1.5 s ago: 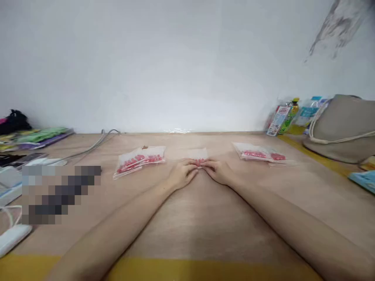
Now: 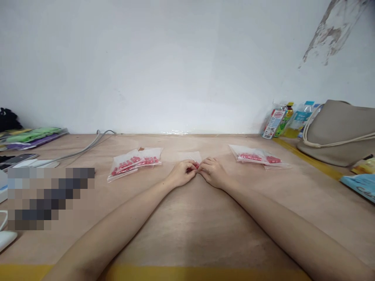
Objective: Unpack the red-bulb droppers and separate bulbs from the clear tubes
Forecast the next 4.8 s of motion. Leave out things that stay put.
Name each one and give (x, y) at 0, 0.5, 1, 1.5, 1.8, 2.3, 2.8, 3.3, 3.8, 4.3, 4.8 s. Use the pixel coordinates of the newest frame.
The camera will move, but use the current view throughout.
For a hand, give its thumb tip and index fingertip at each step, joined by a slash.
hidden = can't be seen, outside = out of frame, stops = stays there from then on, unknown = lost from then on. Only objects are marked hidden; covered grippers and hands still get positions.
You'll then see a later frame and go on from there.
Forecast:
clear zip bag: (190, 160) (190, 162) (192, 170) (191, 169) (191, 169) (192, 168) (192, 168) (189, 164) (187, 162) (186, 161) (189, 164)
left hand: (196, 171)/(198, 174) (192, 165)/(193, 168) (192, 167)/(193, 162) (191, 175)/(194, 165) (192, 176)/(194, 164) (191, 174)/(194, 164) (192, 174)/(193, 164) (186, 168)/(185, 161) (185, 167)/(183, 161) (189, 173)/(189, 161) (185, 166)/(188, 162)
right hand: (199, 170)/(199, 173) (198, 172)/(196, 175) (205, 168)/(203, 169) (202, 168)/(199, 163) (203, 170)/(197, 165) unknown

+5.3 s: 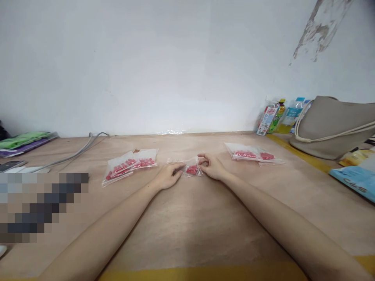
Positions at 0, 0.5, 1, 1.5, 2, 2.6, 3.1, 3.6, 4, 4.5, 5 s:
bunch of red-bulb droppers: hidden hidden (194, 164) (196, 166) (202, 158) (210, 156) (220, 157) (219, 159) (214, 163) (212, 163) (215, 161)
left hand: (182, 171)/(187, 165) (184, 171)/(186, 164) (183, 170)/(184, 163) (183, 170)/(184, 162) (182, 169)/(183, 161) (180, 169)/(183, 164) (178, 169)/(183, 164) (178, 169)/(183, 164) (178, 169)/(183, 164) (176, 171)/(182, 164) (183, 169)/(179, 165)
right hand: (201, 166)/(197, 156) (193, 176)/(191, 158) (196, 168)/(193, 159) (192, 172)/(196, 164) (199, 161)/(202, 157) (210, 152)/(213, 150) (219, 159)/(218, 158) (215, 163)/(216, 160) (215, 161)/(214, 161) (203, 168)/(204, 167) (214, 152)/(214, 153)

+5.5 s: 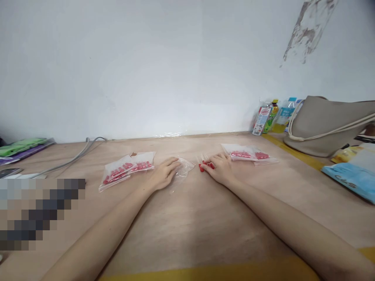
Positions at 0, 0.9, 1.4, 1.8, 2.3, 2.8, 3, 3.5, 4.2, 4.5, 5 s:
clear zip bag: (179, 167) (165, 163) (157, 167) stops
clear zip bag: hidden (240, 151) (230, 149) (186, 164) (184, 178) stops
left hand: (177, 169)/(182, 163) (169, 164)/(168, 162) (185, 176)/(185, 176) (167, 163)/(168, 156) (187, 184)/(191, 173) (196, 183)/(193, 182) (190, 181)/(193, 182) (193, 182)/(192, 182) (192, 179)/(193, 181) (193, 182)/(191, 181) (196, 185)/(191, 182)
right hand: (202, 165)/(206, 165) (213, 157)/(211, 155) (233, 146)/(232, 147) (203, 161)/(202, 163) (197, 179)/(192, 177) (195, 176)/(194, 178) (195, 177)/(195, 176) (195, 177)/(192, 178) (194, 176)/(193, 175) (195, 176)/(194, 179) (193, 177)/(194, 179)

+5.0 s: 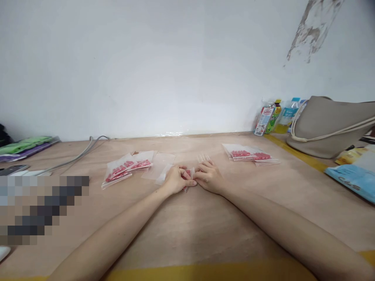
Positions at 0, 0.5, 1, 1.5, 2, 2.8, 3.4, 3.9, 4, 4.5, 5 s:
clear zip bag: (186, 177) (184, 180) (181, 179) (181, 179) (181, 179) (181, 180) (182, 180) (179, 174) stops
bunch of red-bulb droppers: hidden hidden hidden hidden hidden (188, 178) (191, 177) (207, 162) (213, 157) (207, 162) (206, 163)
left hand: (196, 184)/(192, 181) (194, 178)/(191, 181) (182, 167)/(183, 165) (181, 186)/(183, 170) (182, 185)/(184, 171) (184, 186)/(187, 173) (184, 186)/(187, 172) (183, 185)/(181, 170) (183, 184)/(179, 170) (184, 183)/(180, 170) (184, 184)/(183, 171)
right hand: (194, 176)/(195, 178) (196, 176)/(193, 179) (196, 184)/(194, 186) (190, 181)/(195, 181) (187, 183)/(186, 177) (188, 182)/(189, 177) (191, 182)/(192, 177) (210, 164)/(212, 159) (216, 159)/(217, 155) (208, 165)/(205, 163) (211, 165)/(209, 162)

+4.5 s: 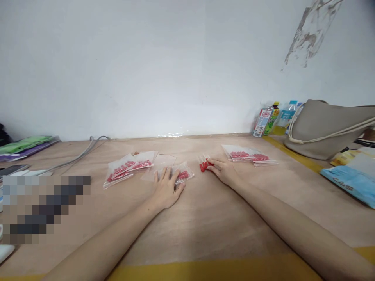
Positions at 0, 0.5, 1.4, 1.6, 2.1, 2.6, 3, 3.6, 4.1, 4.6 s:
clear zip bag: (178, 173) (178, 173) (183, 178) (183, 178) (183, 175) (179, 174) (181, 174) (177, 176) (169, 168) (164, 163)
clear zip bag: hidden hidden hidden hidden hidden (238, 152) (238, 152) (238, 152) (236, 152) (239, 141)
bunch of red-bulb droppers: (182, 175) (182, 175) (187, 179) (188, 178) (212, 152) (213, 162) (215, 164) stops
left hand: (184, 183)/(180, 170) (185, 184)/(184, 171) (184, 182)/(187, 171) (183, 181)/(185, 170) (184, 182)/(184, 169) (185, 184)/(185, 174) (177, 173)/(179, 167) (170, 172)/(170, 168) (166, 168)/(167, 165) (175, 169)/(173, 164)
right hand: (208, 166)/(205, 163) (211, 165)/(209, 162) (192, 183)/(190, 179) (193, 180)/(190, 178) (216, 152)/(216, 149) (219, 167)/(214, 166) (214, 168)/(210, 165) (194, 192)/(192, 183) (241, 162)/(235, 154) (253, 137)/(251, 138)

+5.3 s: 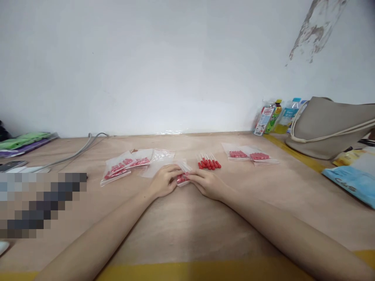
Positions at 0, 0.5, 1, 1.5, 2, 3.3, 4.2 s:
clear zip bag: (181, 173) (182, 169) (182, 168) (182, 168) (184, 168) (192, 184) (192, 182)
left hand: (177, 178)/(186, 173) (189, 181)/(192, 179) (187, 179)/(186, 180) (187, 180)/(185, 181) (188, 178)/(190, 180) (190, 190)/(191, 175) (189, 189)/(190, 174)
right hand: (194, 180)/(186, 180) (193, 176)/(194, 177) (194, 176)/(192, 178) (193, 177)/(191, 179) (193, 178)/(191, 180) (198, 183)/(200, 178) (199, 177)/(200, 173)

